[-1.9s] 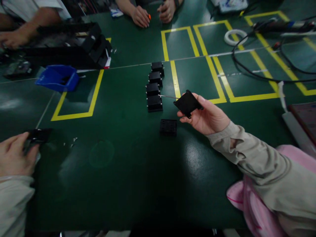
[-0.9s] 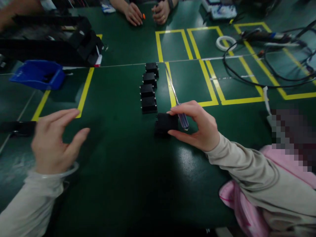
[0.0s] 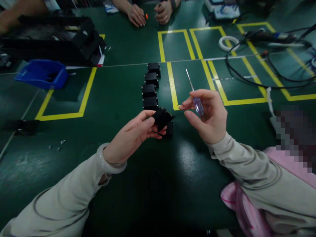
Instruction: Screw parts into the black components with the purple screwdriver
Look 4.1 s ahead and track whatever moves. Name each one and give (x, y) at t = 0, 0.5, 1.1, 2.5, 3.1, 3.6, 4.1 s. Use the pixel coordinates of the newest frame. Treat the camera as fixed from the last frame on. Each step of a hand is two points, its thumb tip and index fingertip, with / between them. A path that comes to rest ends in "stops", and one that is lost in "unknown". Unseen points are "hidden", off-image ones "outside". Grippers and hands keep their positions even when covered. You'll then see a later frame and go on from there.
purple-handled screwdriver: (195, 97) (197, 99) (181, 108) (200, 95) (199, 96) stops
black cover with tabs: (162, 118) (162, 121) (168, 125) (186, 97) (186, 97) (186, 97) (182, 102)
black rectangular base: (168, 131) (168, 131) hidden (163, 132) (164, 127) (163, 135) (165, 137)
left hand: (155, 118)/(162, 116) (155, 116)/(165, 121) (164, 135)/(163, 114) (161, 140)/(160, 125) (154, 119)/(168, 128) (160, 140)/(163, 128) (168, 145)/(170, 132)
right hand: (186, 113)/(192, 98) (191, 105)/(184, 106) (171, 132)/(167, 118) (184, 107)/(188, 95) (184, 107)/(189, 96) (183, 108)/(188, 96) (179, 113)/(185, 98)

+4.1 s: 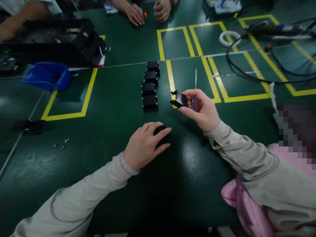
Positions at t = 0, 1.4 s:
black cover with tabs: (180, 99) (172, 111)
black rectangular base: (161, 134) (3, 184)
right hand: (177, 111)/(183, 96) (172, 121)/(174, 106)

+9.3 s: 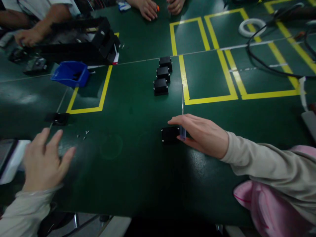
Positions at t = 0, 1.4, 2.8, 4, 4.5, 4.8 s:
purple-handled screwdriver: (183, 118) (212, 119) (201, 122) hidden hidden hidden
black component with screws: (170, 135) (184, 128) stops
left hand: (74, 148)/(61, 130) (185, 134)/(187, 119) stops
right hand: (179, 135)/(169, 125) (200, 118)/(203, 124) (203, 124)/(201, 128) (206, 118)/(203, 121) (206, 121)/(203, 124) (209, 118)/(201, 117)

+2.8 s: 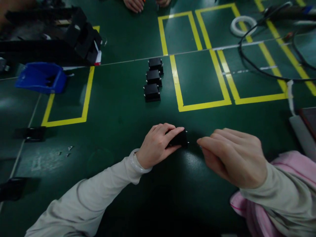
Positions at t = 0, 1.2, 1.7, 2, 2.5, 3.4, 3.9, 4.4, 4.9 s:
purple-handled screwdriver: (198, 143) hidden hidden hidden hidden hidden (208, 144) (213, 132) (203, 104)
black component with screws: (179, 138) (178, 137) (179, 137) (179, 136) (179, 137) (179, 137) (179, 138) (179, 133) (180, 117)
left hand: (179, 145)/(182, 129) (179, 144)/(182, 129) (181, 143)/(183, 128) (181, 143)/(183, 128) (181, 144)/(183, 128) (181, 144)/(183, 129) (181, 143)/(183, 128) (182, 139)/(184, 124) (181, 122)/(183, 108)
right hand: (201, 147)/(198, 149) (204, 141)/(200, 142) (204, 144)/(201, 144) (207, 141)/(198, 137) (201, 143)/(204, 145) (209, 141)/(202, 141) (201, 143)/(202, 144) (205, 131)/(205, 131) (196, 100)/(192, 99)

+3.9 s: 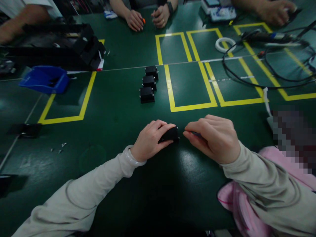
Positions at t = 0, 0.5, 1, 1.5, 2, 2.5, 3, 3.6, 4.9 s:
purple-handled screwdriver: (190, 133) (195, 123) (188, 101) (185, 107) (186, 106) (187, 107) (188, 107) (190, 104) (191, 110)
black component with screws: (170, 135) (170, 130) (171, 117) (170, 114) (170, 115) (170, 114) (170, 114) (170, 114) (167, 113)
left hand: (172, 140)/(174, 126) (173, 136)/(175, 122) (173, 121)/(175, 108) (173, 119)/(172, 107) stops
right hand: (184, 131)/(186, 134) (188, 122)/(189, 123) (181, 97)/(179, 97) (187, 94)/(184, 95) (188, 95)/(184, 94) (184, 98)/(186, 101) (185, 98)/(185, 98) (186, 96)/(184, 95) (196, 99)/(194, 103)

